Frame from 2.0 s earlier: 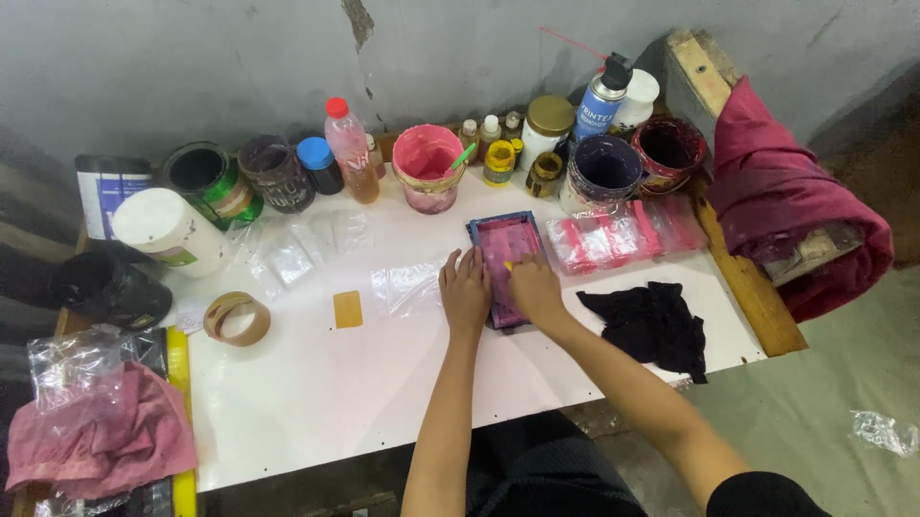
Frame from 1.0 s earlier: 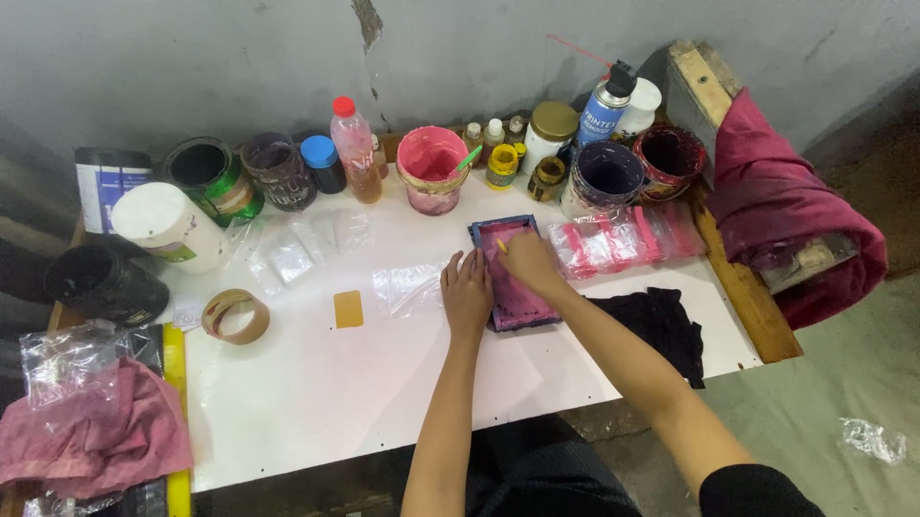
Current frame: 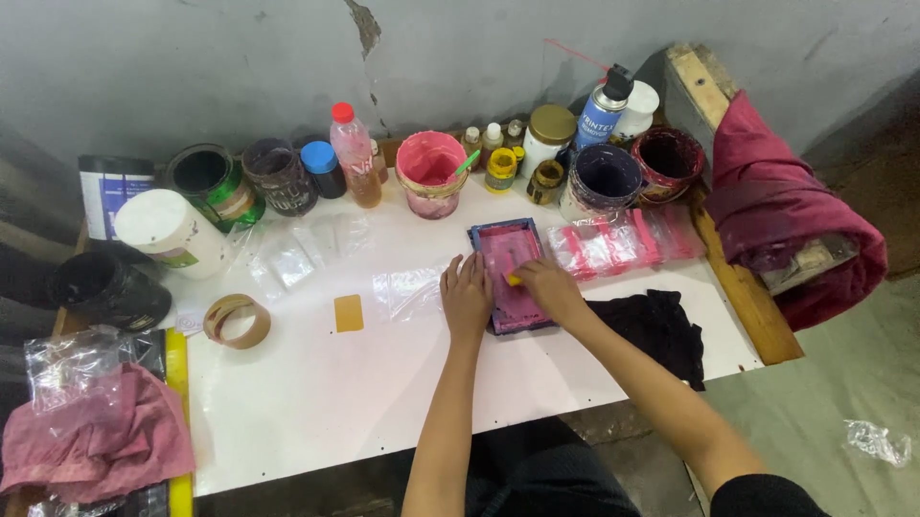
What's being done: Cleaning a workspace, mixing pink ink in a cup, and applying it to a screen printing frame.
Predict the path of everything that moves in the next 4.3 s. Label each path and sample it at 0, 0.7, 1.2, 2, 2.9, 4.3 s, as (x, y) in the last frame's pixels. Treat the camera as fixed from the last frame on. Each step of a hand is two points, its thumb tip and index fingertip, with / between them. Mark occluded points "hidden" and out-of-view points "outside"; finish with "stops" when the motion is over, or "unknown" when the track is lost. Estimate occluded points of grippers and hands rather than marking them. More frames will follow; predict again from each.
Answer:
small yellow squeegee: (515, 280) (509, 237) (529, 274) (503, 251) (539, 319) (580, 298)
left hand: (485, 272)/(481, 255) (485, 270)/(481, 252) (485, 272)/(481, 255) (484, 273)/(480, 255) (480, 267)/(477, 253) (477, 291)/(472, 289)
right hand: (521, 279)/(512, 278) (504, 237)/(503, 242) (521, 280)/(517, 279) (499, 256)/(496, 257) (519, 323)/(518, 321) (546, 294)/(553, 296)

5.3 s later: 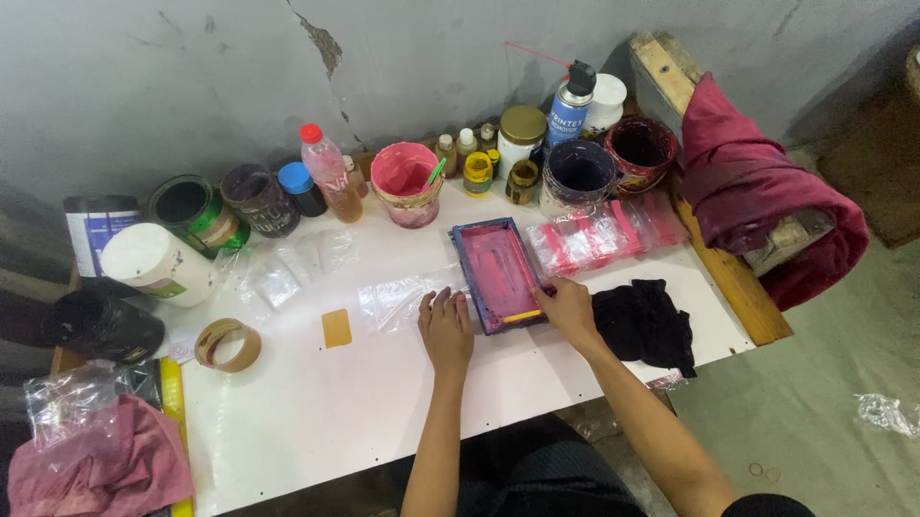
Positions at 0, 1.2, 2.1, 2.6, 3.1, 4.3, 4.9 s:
small blue screen printing frame with pink ink: (499, 276) (483, 277) (462, 288) stops
small yellow squeegee: (522, 316) (522, 316) (522, 316) (522, 316) (461, 317) (441, 275) (423, 305)
left hand: (462, 298)/(459, 296) (446, 305)/(448, 295) (440, 315)/(428, 305) (441, 315)/(428, 304) (477, 350)/(425, 293) (490, 338)/(428, 295) (486, 338)/(429, 296)
right hand: (534, 290)/(540, 288) (520, 296)/(527, 293) (491, 306)/(501, 307) (490, 306)/(501, 307) (467, 346)/(464, 325) (466, 279)/(464, 277) (463, 310)/(461, 308)

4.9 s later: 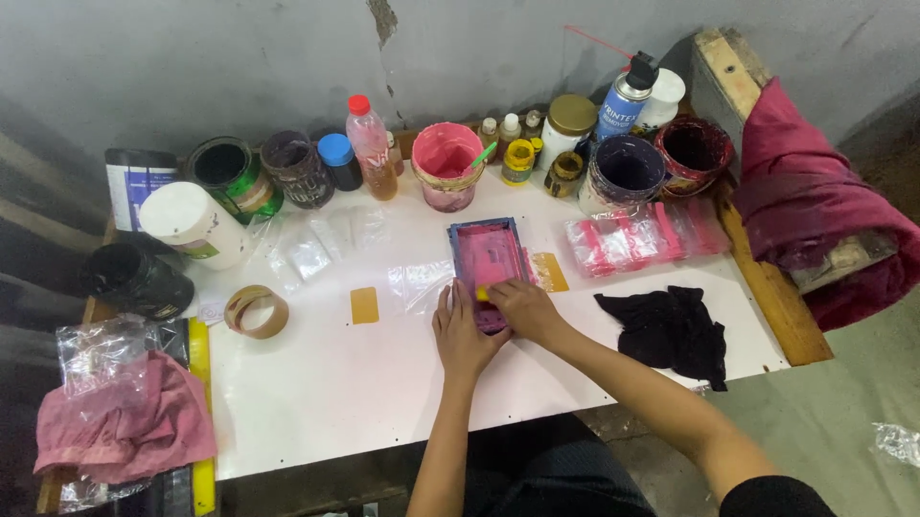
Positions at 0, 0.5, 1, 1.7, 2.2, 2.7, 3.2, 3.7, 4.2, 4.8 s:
small yellow squeegee: (484, 293) (480, 249) (481, 303) (492, 273) (489, 262) (484, 253) (471, 258) (473, 234) (482, 290) (479, 237)
right hand: (493, 300)/(491, 298) (486, 253)/(484, 251) (498, 308)/(492, 306) (503, 276)/(498, 275) (490, 269)/(506, 273) (490, 258)/(503, 260) (472, 260)/(488, 266) (481, 236)/(485, 237) (500, 291)/(494, 288) (490, 236)/(488, 238)

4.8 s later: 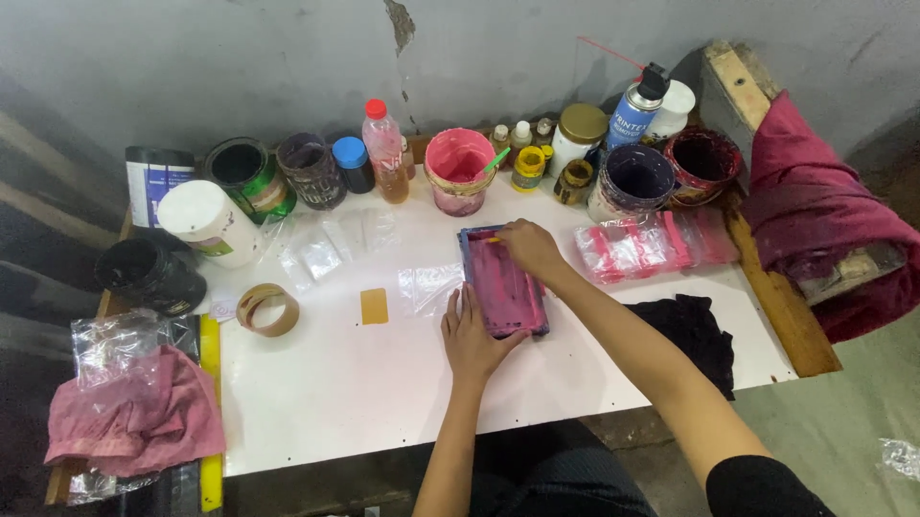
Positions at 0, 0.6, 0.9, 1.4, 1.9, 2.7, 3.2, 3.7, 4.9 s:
small yellow squeegee: (493, 240) (505, 299) (501, 303) (502, 273) (496, 265) (488, 253) (487, 238) (493, 283) (503, 282)
right hand: (500, 240)/(497, 243) (510, 309)/(511, 302) (496, 309)/(514, 314) (499, 277)/(511, 282) (492, 268)/(506, 274) (483, 258)/(496, 263) (492, 241)/(493, 242) (501, 283)/(496, 282) (509, 288)/(506, 283)

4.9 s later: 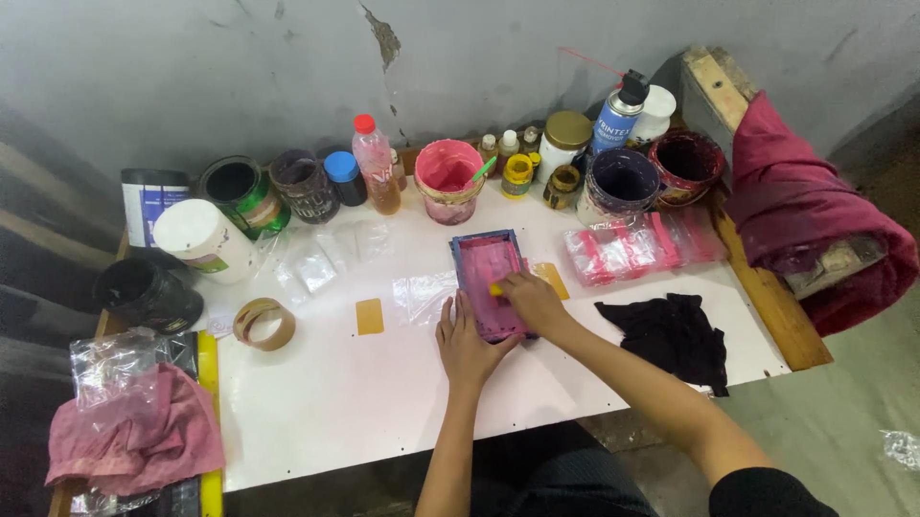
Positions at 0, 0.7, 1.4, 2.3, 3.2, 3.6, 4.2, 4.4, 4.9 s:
small yellow squeegee: (497, 289) (496, 268) (480, 279) (494, 275) (494, 264) (481, 259) (472, 257) (476, 252) (477, 251)
left hand: (525, 337)/(462, 294) (523, 340)/(462, 293) (523, 340)/(461, 293) (524, 339)/(462, 293) (465, 293)/(458, 273) stops
right hand: (503, 294)/(500, 289) (498, 277)/(509, 286) (477, 283)/(492, 287) (505, 279)/(501, 277) (490, 272)/(502, 276) (480, 269)/(491, 270) (471, 258)/(481, 264) (475, 256)/(485, 262) (482, 254)/(479, 253)

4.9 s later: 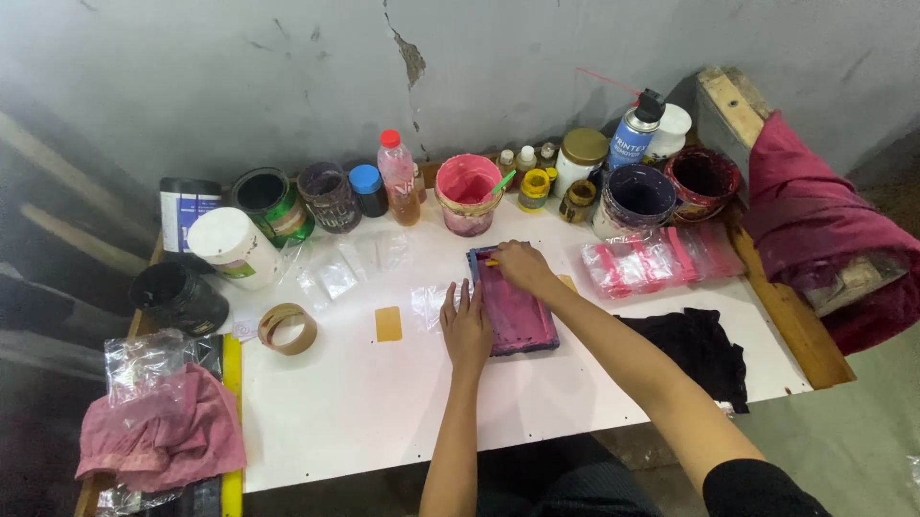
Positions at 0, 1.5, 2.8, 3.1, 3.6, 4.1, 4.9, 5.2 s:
small yellow squeegee: (493, 261) (509, 282) (506, 330) (503, 288) (502, 314) (502, 257) (517, 335) (533, 285)
left hand: (481, 308)/(481, 283) (485, 309)/(482, 284) (483, 308)/(481, 283) (483, 308)/(481, 282) (484, 308)/(481, 283) (485, 309)/(482, 283) (484, 308)/(481, 283) (509, 322)/(474, 290)
right hand: (498, 264)/(495, 264) (516, 285)/(509, 283) (512, 331)/(506, 333) (508, 291)/(504, 296) (506, 317)/(500, 316) (505, 258)/(500, 259) (524, 339)/(519, 338) (530, 295)/(533, 294)

